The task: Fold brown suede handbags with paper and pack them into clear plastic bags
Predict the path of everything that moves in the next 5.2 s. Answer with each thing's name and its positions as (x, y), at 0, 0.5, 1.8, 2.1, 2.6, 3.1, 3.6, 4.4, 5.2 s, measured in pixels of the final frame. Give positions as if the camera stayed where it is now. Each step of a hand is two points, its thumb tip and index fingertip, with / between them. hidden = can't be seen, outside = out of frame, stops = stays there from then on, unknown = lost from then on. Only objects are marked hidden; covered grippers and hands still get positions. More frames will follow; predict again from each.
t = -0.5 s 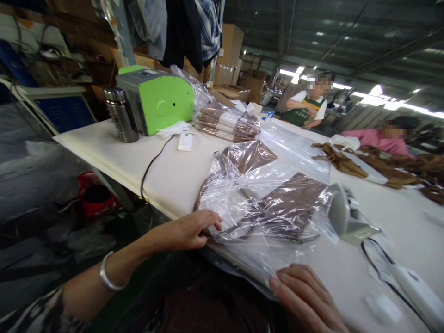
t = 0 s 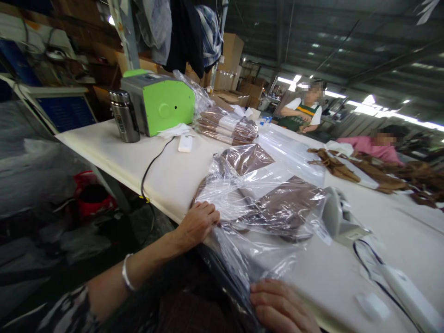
left hand: (215, 224)/(216, 224) (201, 237)/(203, 240) (200, 210)/(193, 212) (237, 189)/(239, 181) (242, 184)/(242, 187) (242, 184)/(241, 185) stops
right hand: (265, 322)/(256, 314) (272, 300)/(264, 283) (246, 188)/(242, 187) (247, 187)/(247, 183) (247, 188)/(248, 184) (247, 194)/(248, 190) (275, 222)/(278, 221) (366, 216)/(363, 223) unknown

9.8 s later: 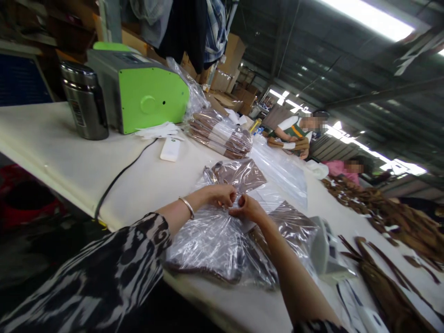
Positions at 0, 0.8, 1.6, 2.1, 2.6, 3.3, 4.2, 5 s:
bundle of brown suede handbags in a clear plastic bag: (239, 218) (242, 220) (244, 221) (243, 220) (242, 221) (242, 219) (234, 207) (235, 207)
left hand: (229, 208)/(232, 204) (223, 233)/(227, 215) (222, 216)/(224, 199) (224, 220)/(225, 200) (224, 224)/(225, 202) (211, 200)/(211, 187) (208, 162)/(209, 150) (240, 238)/(244, 240)
right hand: (231, 213)/(241, 206) (269, 202)/(268, 204) (364, 265)/(365, 267) (302, 245)/(298, 246) (228, 213)/(229, 203) (214, 194)/(221, 180) (303, 236)/(302, 243) (294, 284)/(286, 282)

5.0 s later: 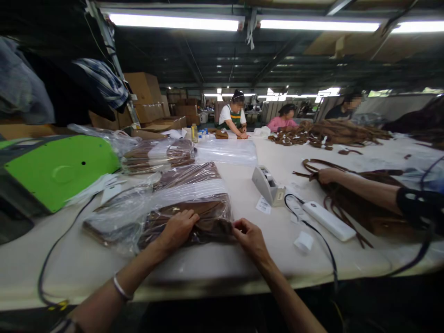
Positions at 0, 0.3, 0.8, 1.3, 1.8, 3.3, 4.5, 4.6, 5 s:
bundle of brown suede handbags in a clear plastic bag: (170, 205) (171, 207) (170, 207) (169, 211) (167, 209) (164, 205) (169, 205) (167, 204) (160, 210)
left hand: (191, 224)/(198, 223) (206, 231)/(210, 222) (215, 231)/(217, 232) (200, 240)/(209, 226) (195, 228)/(200, 227) (158, 238)/(168, 233) (191, 236)/(193, 236) (191, 234)/(193, 236) (187, 249)/(196, 244)
right hand: (234, 226)/(234, 229) (233, 235)/(231, 228) (224, 249)/(221, 247) (229, 234)/(228, 234) (223, 238)/(222, 233) (212, 225)/(212, 217) (219, 220)/(220, 224) (219, 216)/(218, 219) (216, 232)/(218, 229)

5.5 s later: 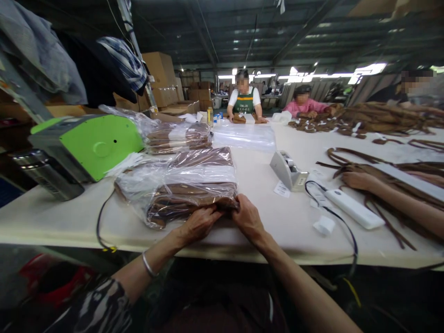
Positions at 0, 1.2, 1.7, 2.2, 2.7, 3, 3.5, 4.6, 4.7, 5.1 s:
bundle of brown suede handbags in a clear plastic bag: (183, 185) (185, 187) (179, 186) (175, 191) (178, 190) (179, 190) (180, 193) (173, 188) (174, 188) (181, 188)
left hand: (212, 219)/(226, 213) (226, 206)/(226, 207) (219, 203)/(219, 205) (212, 217)/(214, 217) (210, 220)/(205, 210) (202, 213)/(205, 214) (195, 226)/(202, 221) (206, 213)/(210, 200) (212, 210)/(218, 200) (223, 210)/(229, 203)
right hand: (237, 211)/(234, 205) (234, 214)/(238, 209) (223, 211)/(229, 213) (213, 211)/(216, 211) (215, 212)/(219, 216) (209, 212)/(216, 217) (207, 222)/(212, 223) (220, 201)/(222, 201) (225, 199)/(227, 200) (236, 197)/(235, 204)

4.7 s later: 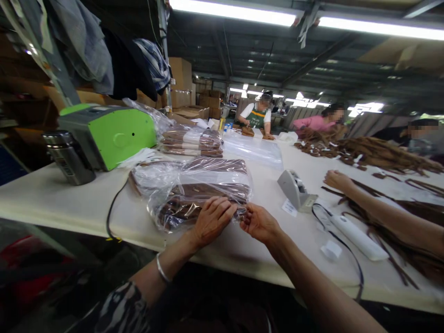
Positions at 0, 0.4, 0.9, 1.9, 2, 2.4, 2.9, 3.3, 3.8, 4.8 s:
bundle of brown suede handbags in a clear plastic bag: (194, 189) (199, 190) (198, 189) (200, 189) (199, 188) (203, 188) (206, 184) (204, 186) (202, 190) (193, 191)
left hand: (229, 216)/(237, 207) (239, 217)/(245, 211) (248, 211)/(249, 207) (245, 219)/(249, 216) (244, 217)/(248, 216) (238, 217)/(248, 216) (238, 214)/(249, 215) (237, 214)/(247, 213) (242, 215)/(250, 216) (248, 219)/(252, 216)
right hand: (241, 207)/(244, 208) (251, 207)/(249, 214) (251, 207)/(249, 211) (252, 216)/(249, 223) (252, 216)/(249, 222) (309, 186)/(307, 192) (302, 184)/(305, 186) (319, 189)/(321, 192) (310, 209)/(314, 216) (251, 214)/(262, 218)

